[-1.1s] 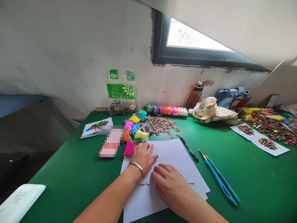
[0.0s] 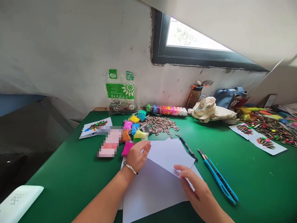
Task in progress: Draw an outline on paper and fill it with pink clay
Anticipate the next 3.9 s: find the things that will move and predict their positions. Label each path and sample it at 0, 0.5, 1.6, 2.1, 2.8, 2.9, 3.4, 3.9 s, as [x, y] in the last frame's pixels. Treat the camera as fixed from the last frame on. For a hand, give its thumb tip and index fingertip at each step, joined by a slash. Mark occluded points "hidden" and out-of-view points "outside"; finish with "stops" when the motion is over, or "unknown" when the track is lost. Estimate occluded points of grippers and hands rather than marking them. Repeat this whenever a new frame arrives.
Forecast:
small white paper sheet: [169, 157] [166, 157] [170, 162] [171, 161] [171, 162] [170, 162] [164, 161] hidden
left hand: [150, 144]/[152, 143] [157, 159]/[152, 167] [173, 177]/[175, 160] [174, 176]/[173, 160] [175, 179]/[173, 160] [175, 179]/[172, 161] [174, 186]/[168, 162] [169, 183]/[172, 159]
right hand: [184, 181]/[178, 177] [185, 177]/[183, 176] [183, 167]/[179, 160] [182, 161]/[179, 160] [175, 149]/[174, 151] [174, 149]/[173, 151] [161, 146]/[159, 146] [154, 172]/[155, 152]

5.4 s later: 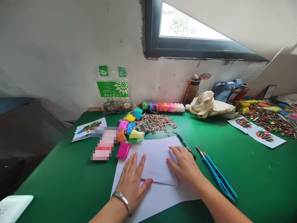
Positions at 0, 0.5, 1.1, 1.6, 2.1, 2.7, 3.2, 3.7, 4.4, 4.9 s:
small white paper sheet: [159, 168] [158, 168] [153, 163] [157, 160] [156, 160] [151, 146] [152, 147] [147, 154] [150, 158] [154, 161]
left hand: [148, 177]/[145, 156] [149, 173]/[149, 153] [141, 158]/[130, 144] [144, 163]/[144, 170] [146, 165]/[140, 179] [137, 158]/[136, 162] [137, 161]/[137, 162] [139, 158]/[136, 149] [142, 161]/[140, 157] [147, 167]/[145, 165]
right hand: [170, 157]/[169, 148] [164, 155]/[162, 154] [163, 149]/[163, 151] [168, 147]/[167, 147] [172, 146]/[170, 145] [169, 144]/[172, 139] [168, 144]/[163, 141] [165, 151]/[160, 144] [165, 149]/[159, 148] [167, 146]/[165, 151]

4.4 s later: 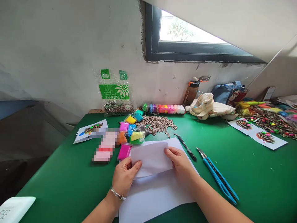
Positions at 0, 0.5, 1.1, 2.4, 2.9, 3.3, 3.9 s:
small white paper sheet: [151, 159] [155, 163] [158, 162] [150, 150] [149, 151] [149, 153] [163, 144]
left hand: [143, 162]/[141, 158] [148, 168]/[146, 167] [151, 171]/[146, 171] [148, 163]/[145, 165] [149, 165]/[146, 167] [150, 166]/[147, 174] [141, 175]/[144, 173]
right hand: [166, 150]/[160, 149] [168, 147]/[166, 152] [169, 145]/[169, 151] [168, 148]/[170, 156] [157, 158]/[158, 171] [157, 158]/[159, 172] [170, 149]/[171, 159]

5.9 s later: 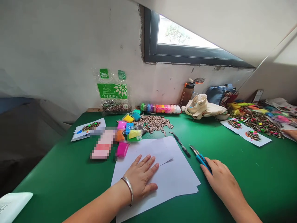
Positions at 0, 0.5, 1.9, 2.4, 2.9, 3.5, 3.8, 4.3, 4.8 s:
blue utility knife: [204, 163] [193, 163] [188, 173] [187, 173] [187, 173] [185, 173] [184, 174] [178, 172] [182, 174]
left hand: [155, 187]/[159, 165] [146, 168]/[154, 165] [168, 180]/[166, 157] unknown
right hand: [203, 165]/[204, 159] [193, 166]/[187, 157] [188, 175]/[181, 166] [186, 176]/[180, 167] [187, 177]/[181, 167] [184, 177]/[179, 168] [182, 177]/[177, 168] [178, 176]/[172, 167] [181, 178]/[175, 169]

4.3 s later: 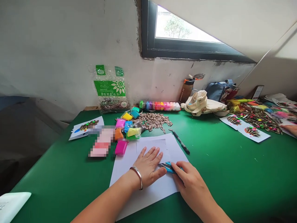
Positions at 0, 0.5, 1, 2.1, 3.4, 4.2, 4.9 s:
small white paper sheet: [152, 152] [152, 152] [152, 152] [152, 152] [152, 152] [148, 154] [158, 154]
small white paper piece: hidden hidden hidden hidden hidden [151, 143] [152, 136]
blue utility knife: [177, 170] [182, 172] [173, 171] [167, 172] [208, 160] [209, 163] [209, 163]
right hand: [177, 173]/[172, 165] [180, 175]/[174, 167] [170, 172]/[163, 166] [168, 174]/[159, 167] [209, 163]/[206, 156] [157, 138]/[156, 133] [164, 137]/[160, 130]

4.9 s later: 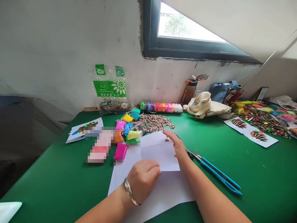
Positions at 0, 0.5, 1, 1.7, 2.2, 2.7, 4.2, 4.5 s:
small white paper sheet: [160, 160] [164, 169] [163, 171] [160, 167] [158, 170] [151, 170] stops
black pen: [188, 152] [188, 152] [188, 152] [181, 141] [167, 149] [163, 161] [157, 166] [157, 166]
left hand: [158, 170]/[161, 173] [166, 184]/[163, 190] [165, 186]/[163, 193] [156, 175]/[156, 173] [146, 175]/[147, 160] [144, 184]/[146, 157] stops
right hand: [167, 141]/[163, 133] [166, 148]/[159, 142] [159, 142]/[159, 139] [180, 140]/[174, 134] [163, 145]/[158, 149] [158, 160]/[155, 161] [152, 166]/[150, 169] [152, 166]/[149, 170]

